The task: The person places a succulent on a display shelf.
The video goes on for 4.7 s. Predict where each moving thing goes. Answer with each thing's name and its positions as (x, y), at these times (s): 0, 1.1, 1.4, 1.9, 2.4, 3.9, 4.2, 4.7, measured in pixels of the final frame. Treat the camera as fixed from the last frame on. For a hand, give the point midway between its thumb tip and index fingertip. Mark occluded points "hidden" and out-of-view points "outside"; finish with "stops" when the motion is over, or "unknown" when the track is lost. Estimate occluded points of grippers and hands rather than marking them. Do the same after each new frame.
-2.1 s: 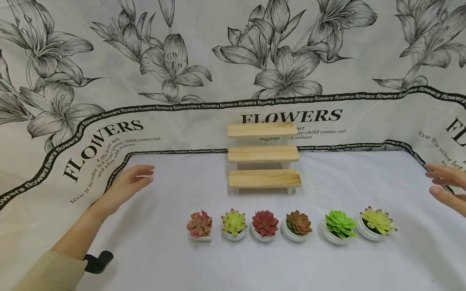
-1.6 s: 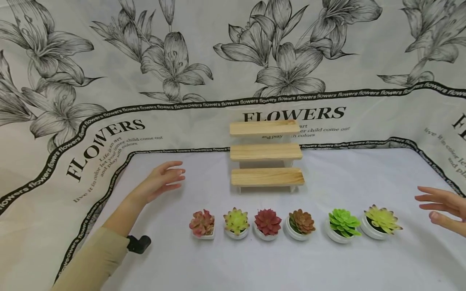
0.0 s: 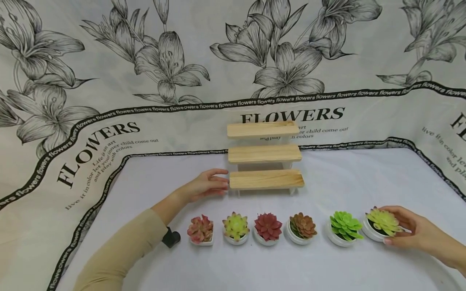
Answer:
pale green succulent in round white pot: (382, 224) (385, 219) (391, 210) (393, 188) (385, 161) (293, 117) (281, 117) (257, 120)
right hand: (383, 222) (385, 216) (390, 207) (392, 187) (388, 163) (299, 118) (286, 118) (264, 121)

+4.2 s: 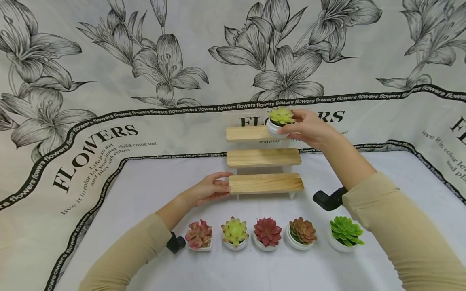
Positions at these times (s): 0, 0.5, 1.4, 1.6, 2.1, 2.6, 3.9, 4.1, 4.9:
pale green succulent in round white pot: (280, 120) (257, 124) (247, 123) stops
right hand: (286, 122) (264, 124) (255, 121) (254, 122) (268, 120) (294, 125) (360, 202) (358, 212) (348, 231)

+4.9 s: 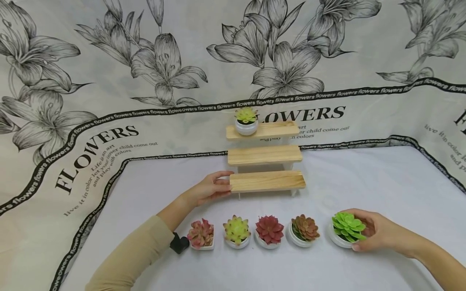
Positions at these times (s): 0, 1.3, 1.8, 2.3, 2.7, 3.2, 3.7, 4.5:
bright green succulent in round white pot: (347, 230) (351, 197) (349, 184) (340, 166) (324, 147) (306, 134) (290, 121) (282, 117)
right hand: (351, 227) (357, 198) (354, 185) (346, 166) (330, 148) (310, 133) (295, 120) (289, 116)

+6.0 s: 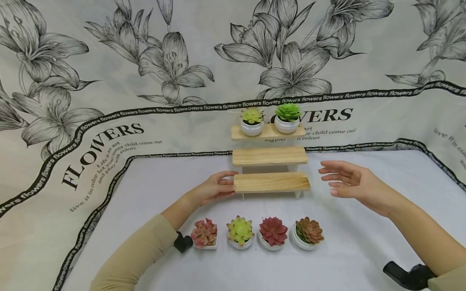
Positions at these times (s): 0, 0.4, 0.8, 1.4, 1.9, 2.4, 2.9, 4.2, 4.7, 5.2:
brown succulent in round white pot: (308, 233) (308, 233) (308, 233) (308, 232) (311, 223) (304, 189) (290, 170) (260, 151) stops
right hand: (330, 176) (325, 208) (321, 225) (314, 230) (316, 221) (311, 188) (297, 170) (267, 150) (265, 149) (277, 151)

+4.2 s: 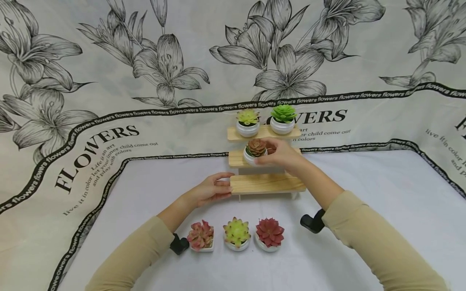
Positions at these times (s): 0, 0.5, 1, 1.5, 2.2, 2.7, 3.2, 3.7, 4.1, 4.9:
dark red succulent in white pot: (269, 234) (269, 234) (269, 234) (269, 234) (269, 234) (269, 234) (269, 234) (275, 229) (285, 202) (290, 152)
right hand: (263, 151) (261, 150) (273, 153) (285, 183) (287, 221) (280, 232) (274, 235) (279, 229) (291, 201) (295, 153)

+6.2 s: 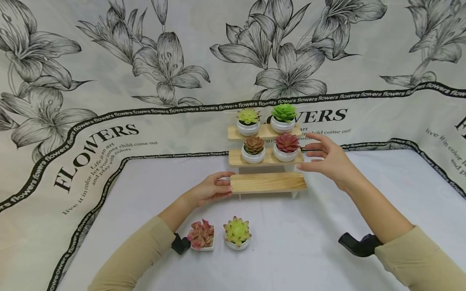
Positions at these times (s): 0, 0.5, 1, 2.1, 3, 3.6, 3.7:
yellow-green red-tipped succulent in white pot: (237, 233) (237, 233) (237, 233) (238, 232) (248, 194) (251, 180) (251, 180)
right hand: (308, 148) (293, 178) (266, 212) (244, 233) (256, 193) (257, 180) (257, 179)

